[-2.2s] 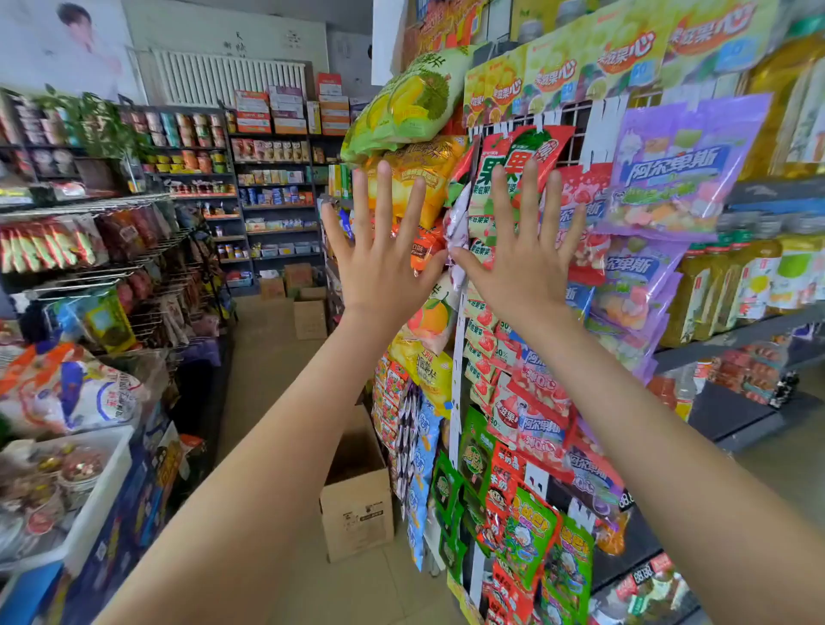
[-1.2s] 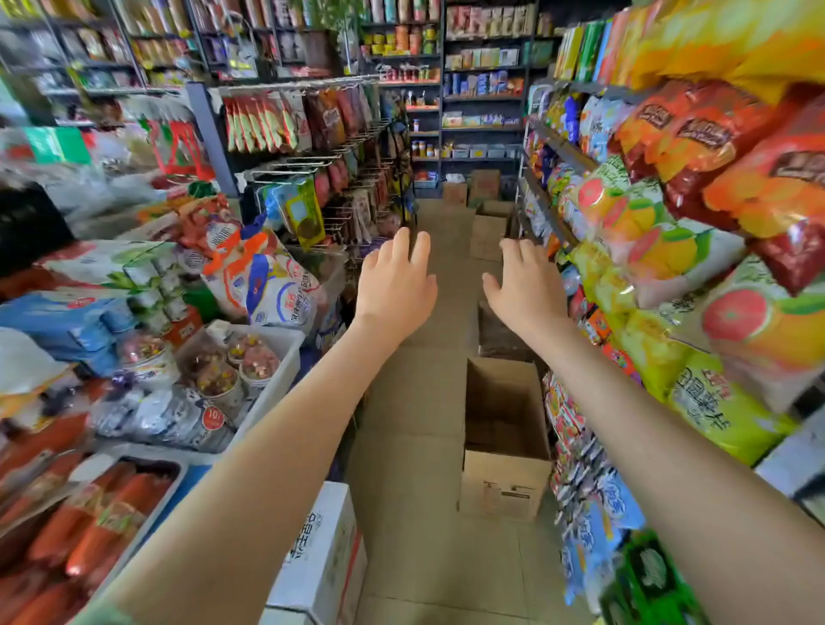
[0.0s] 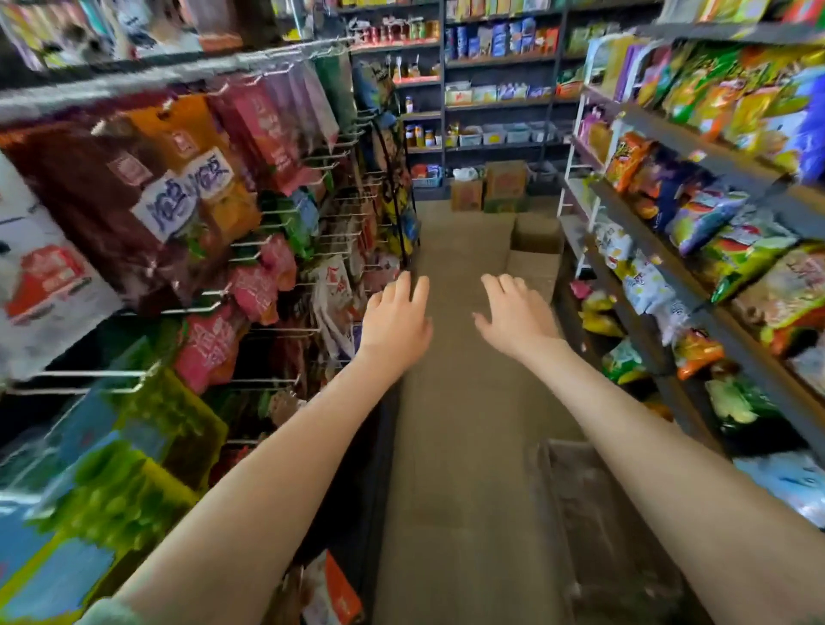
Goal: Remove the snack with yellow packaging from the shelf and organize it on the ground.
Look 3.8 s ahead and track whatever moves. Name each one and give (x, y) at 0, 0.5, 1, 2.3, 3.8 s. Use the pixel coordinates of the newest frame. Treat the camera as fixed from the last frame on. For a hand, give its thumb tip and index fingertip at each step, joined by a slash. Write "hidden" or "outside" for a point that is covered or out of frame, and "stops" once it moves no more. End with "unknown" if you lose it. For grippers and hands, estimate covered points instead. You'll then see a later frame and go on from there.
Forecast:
yellow and blue raisin bag: hidden hidden hidden (362, 124) (389, 129)
left hand: (427, 314)/(420, 273) (442, 200)/(436, 180) (417, 145)/(408, 129) (379, 151)/(366, 130) (385, 127)/(379, 112)
right hand: (474, 308)/(486, 272) (461, 189)/(466, 171) (428, 137)/(429, 122) (373, 139)/(362, 118) (384, 124)/(373, 114)

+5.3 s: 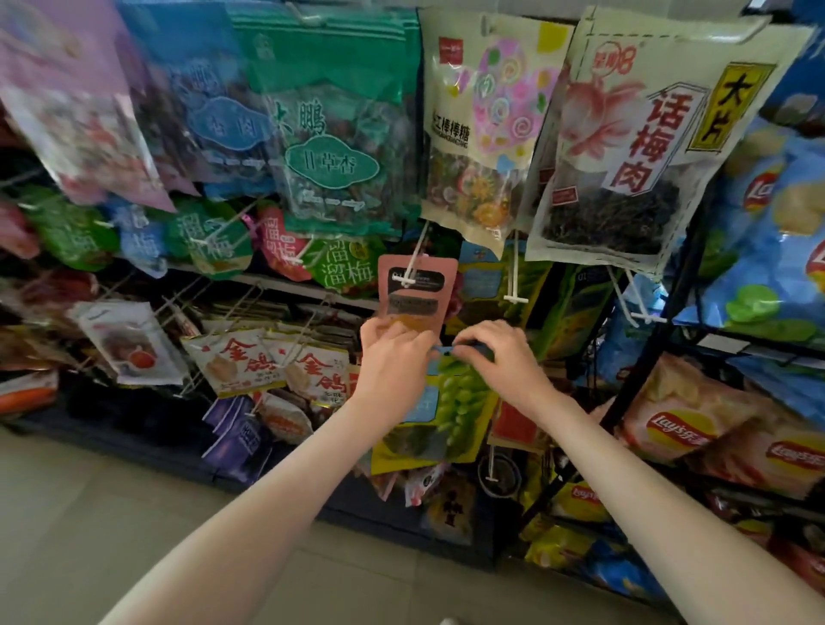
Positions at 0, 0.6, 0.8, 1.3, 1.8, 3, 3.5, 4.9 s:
yellow and blue raisin bag: (432, 410) (446, 371) (448, 369) (443, 376) (439, 372) (483, 393) (412, 432) outside
yellow and blue raisin bag: (496, 283) (496, 283) (496, 283) (496, 283) (500, 275) (543, 359) (471, 404) hidden
left hand: (424, 354)/(427, 356) (433, 318)/(432, 325) (428, 317)/(428, 324) (438, 309)/(438, 308) (429, 306)/(432, 308) (460, 333)/(455, 335) (390, 371)/(385, 378) outside
right hand: (455, 344)/(453, 342) (520, 317)/(535, 265) (510, 319)/(526, 265) (495, 296)/(530, 251) (487, 304)/(547, 269) (544, 366)/(537, 345) (469, 372)/(444, 380) outside

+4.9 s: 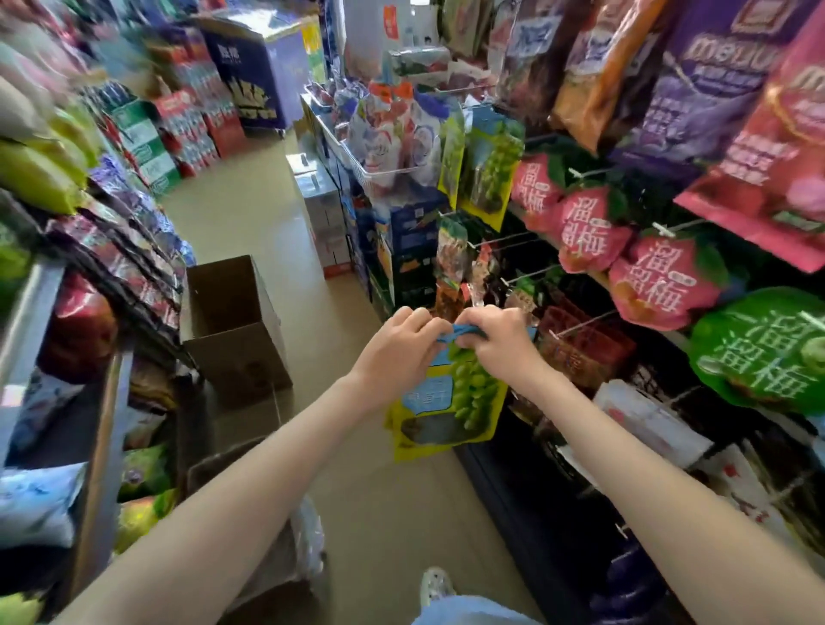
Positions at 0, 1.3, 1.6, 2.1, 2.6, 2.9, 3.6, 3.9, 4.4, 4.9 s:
yellow and blue raisin bag: (445, 397) (415, 170) (416, 155) (426, 146) (418, 148) (415, 149) (407, 159) (403, 157) (411, 160) (424, 178)
yellow and blue raisin bag: (492, 167) (492, 167) (492, 167) (492, 167) (489, 158) (473, 160) hidden hidden hidden hidden
left hand: (438, 341)/(441, 330) (430, 152)/(426, 143) (435, 137)/(433, 141) (442, 121)/(441, 127) (438, 119)/(435, 125) (436, 118)/(438, 128) (428, 126)/(428, 136) (422, 125)/(424, 134) (436, 133)/(431, 125) (460, 148)/(467, 152)
right hand: (459, 341)/(454, 336) (440, 148)/(439, 145) (440, 138)/(441, 137) (488, 129)/(515, 104) (494, 123)/(492, 125) (474, 127)/(467, 126) (431, 137)/(438, 136) (432, 134)/(431, 135) (447, 139)/(443, 136) (458, 154)/(457, 154)

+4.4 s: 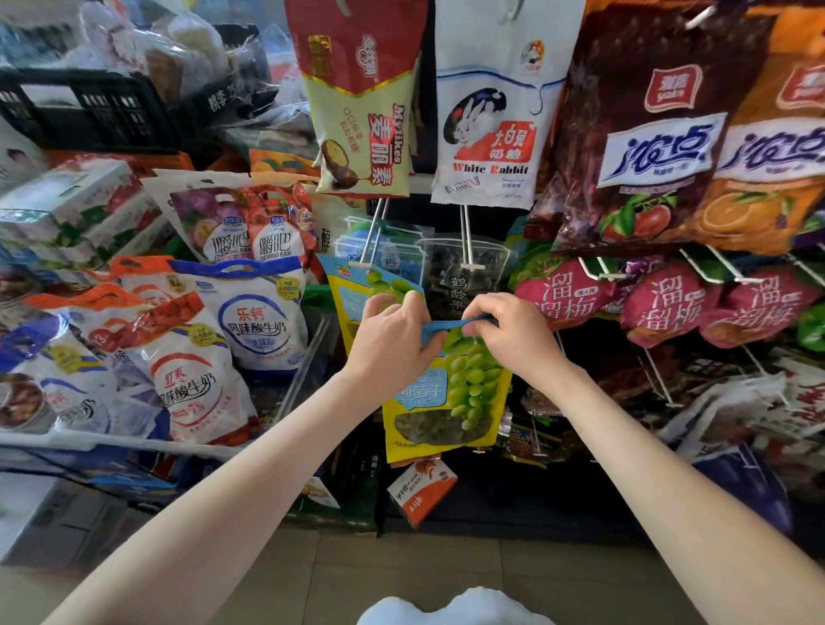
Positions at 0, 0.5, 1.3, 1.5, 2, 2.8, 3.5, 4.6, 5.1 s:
yellow and blue raisin bag: (445, 397) (488, 402) (379, 385) (346, 392) (344, 391) (405, 418) (516, 463) (534, 595) (520, 565)
yellow and blue raisin bag: (365, 294) (365, 294) (368, 298) (357, 302) (364, 321) hidden hidden hidden hidden
left hand: (443, 330)/(418, 324) (501, 325)/(497, 320) (360, 334)/(361, 339) (334, 332)/(333, 338) (338, 322)/(334, 328) (397, 344)/(410, 335) (496, 421)/(514, 410) (523, 571)/(529, 562) (505, 557)/(508, 536)
right hand: (466, 326)/(462, 328) (512, 336)/(510, 336) (424, 301)/(412, 267) (378, 292)/(384, 248) (380, 300)/(372, 300) (435, 347)/(439, 348) (546, 403)/(548, 403) (546, 583)/(542, 578) (534, 541)/(529, 538)

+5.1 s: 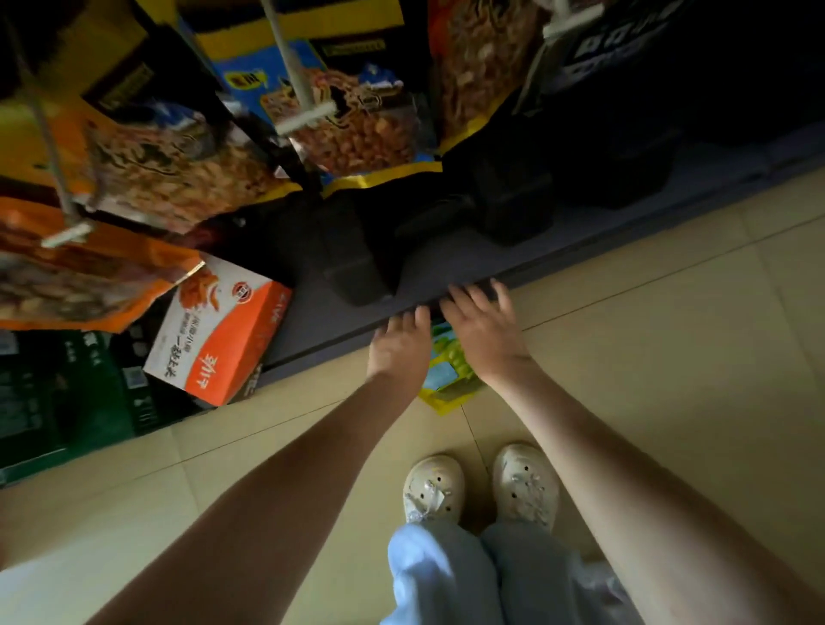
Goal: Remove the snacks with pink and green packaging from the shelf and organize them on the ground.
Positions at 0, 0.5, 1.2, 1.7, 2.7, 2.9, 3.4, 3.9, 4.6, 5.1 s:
yellow and blue raisin bag: (447, 374) (440, 439) stops
right hand: (461, 328)/(454, 320) (445, 474)/(439, 245) unknown

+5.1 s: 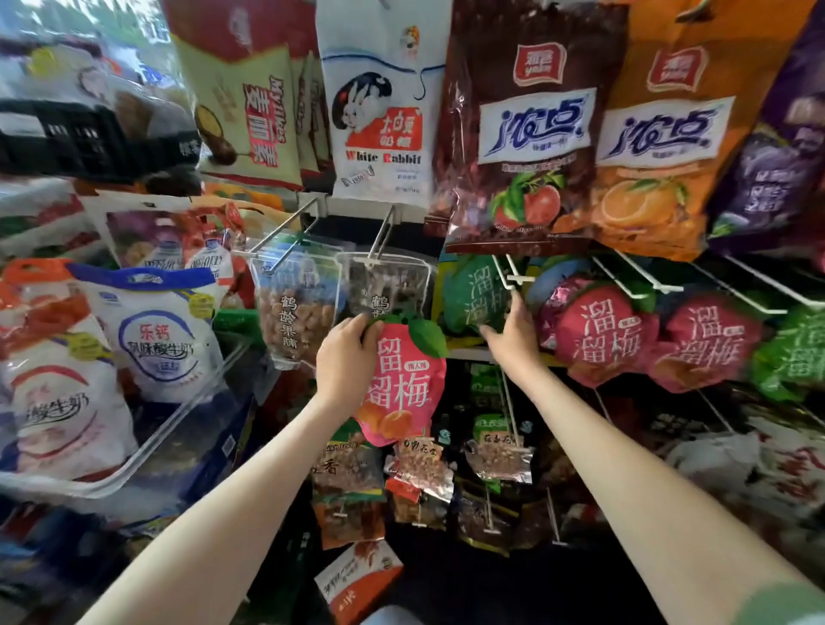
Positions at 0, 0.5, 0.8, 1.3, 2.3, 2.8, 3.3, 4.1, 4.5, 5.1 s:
yellow and blue raisin bag: outside outside outside outside outside outside outside outside (586, 621) (654, 426)
pink plum snack pouch: (398, 379) (402, 353) (411, 357) (434, 398) (492, 558) outside outside outside stops
dark green plum snack pouch: (474, 295) (478, 292) (471, 294) (512, 336) hidden hidden hidden outside stops
left hand: (375, 318)/(371, 333) (381, 291)/(375, 311) (392, 295)/(387, 308) (423, 334)/(425, 340) (517, 453)/(505, 472) outside outside outside outside (548, 396)/(546, 397)
right hand: (482, 326)/(515, 290) (451, 305)/(508, 266) (480, 305)/(511, 269) (535, 318)/(526, 296) (553, 477)/(545, 471) outside outside outside outside (565, 399)/(563, 404)

